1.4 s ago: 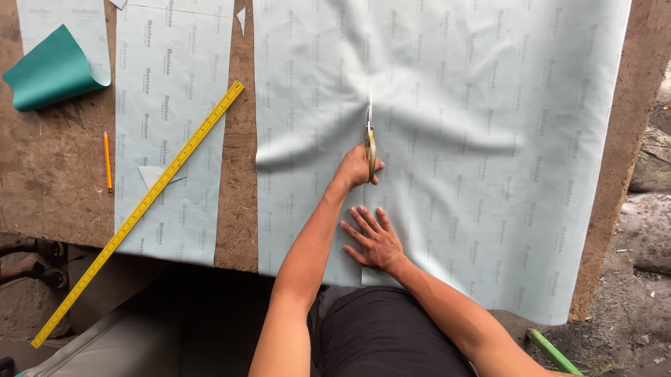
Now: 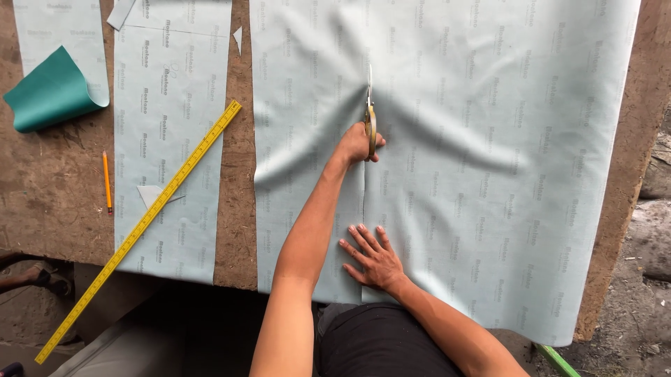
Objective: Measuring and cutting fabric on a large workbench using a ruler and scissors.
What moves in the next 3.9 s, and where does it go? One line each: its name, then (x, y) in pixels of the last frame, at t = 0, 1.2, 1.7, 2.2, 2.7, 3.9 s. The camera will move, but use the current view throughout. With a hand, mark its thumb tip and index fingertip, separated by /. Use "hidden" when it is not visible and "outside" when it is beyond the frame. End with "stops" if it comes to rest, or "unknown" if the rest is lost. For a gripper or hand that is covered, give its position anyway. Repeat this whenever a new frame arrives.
brass-handled scissors: (370, 113) (372, 79) (372, 64) (373, 48) (375, 25) outside
left hand: (383, 144)/(381, 146) (384, 107)/(374, 107) (377, 95)/(377, 93) (379, 75)/(379, 78) (376, 55)/(376, 55) (373, 23)/(375, 21)

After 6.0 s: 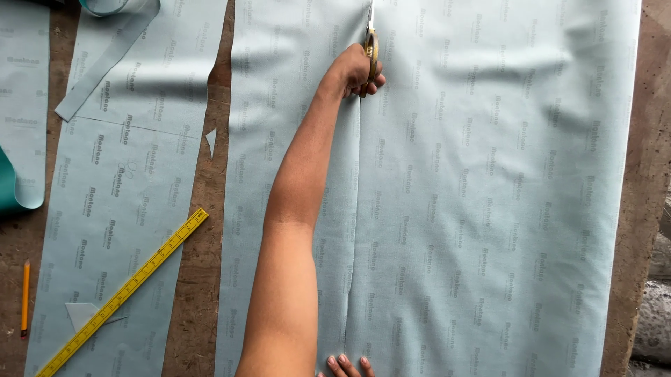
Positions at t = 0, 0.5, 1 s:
brass-handled scissors: (371, 40) (370, 29) (339, 188)
left hand: (372, 73)/(375, 72) (372, 59)/(374, 55) (349, 216)/(340, 210)

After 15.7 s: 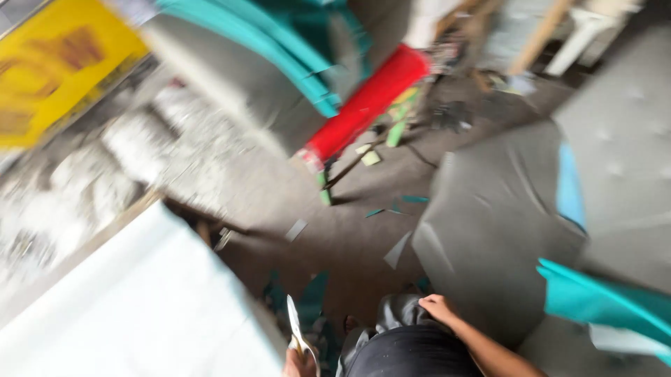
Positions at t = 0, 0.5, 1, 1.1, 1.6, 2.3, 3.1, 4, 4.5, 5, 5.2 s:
brass-handled scissors: (299, 337) outside outside outside outside outside outside (371, 307) (340, 330) (230, 346) (201, 371)
large pale blue fabric sheet: (131, 309) (131, 309) (131, 309) (131, 309) (131, 309) (131, 309) outside (161, 346) (130, 372) outside outside
left hand: (304, 349)/(293, 354) outside outside outside outside (280, 374)/outside outside (362, 290)/(381, 292) (330, 312)/(340, 308) (225, 327)/(234, 327) (197, 351)/(208, 347)
right hand: (418, 300)/(420, 302) (339, 271)/(344, 272) (208, 251)/(208, 237) (193, 255)/(193, 237) (240, 349)/(211, 355) (191, 240)/(176, 228) (137, 240)/(133, 218) unknown

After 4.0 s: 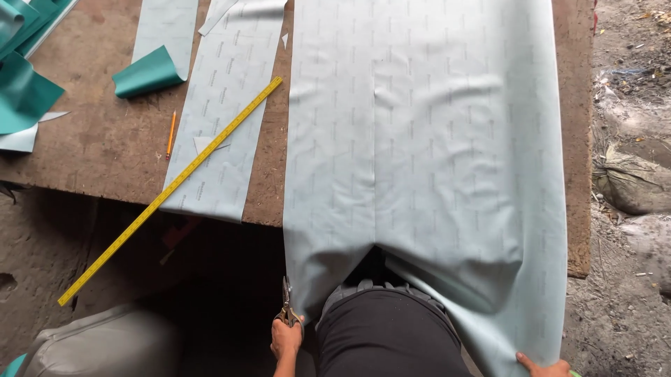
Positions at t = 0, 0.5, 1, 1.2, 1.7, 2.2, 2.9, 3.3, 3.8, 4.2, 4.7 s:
brass-handled scissors: (286, 306) (293, 279) (365, 211) (372, 181) (375, 168) (361, 136) (374, 88) (376, 85) (378, 84) (379, 75) (379, 64)
large pale blue fabric sheet: (425, 162) (426, 138) (426, 127) stops
left hand: (301, 315)/(286, 323) (309, 287)/(304, 295) (378, 221)/(374, 223) (385, 191)/(382, 196) (390, 176)/(384, 183) (376, 144)/(372, 147) (385, 95)/(383, 104) (387, 101)/(383, 101) (385, 98)/(385, 99) (387, 88)/(386, 89) (387, 79)/(386, 80)

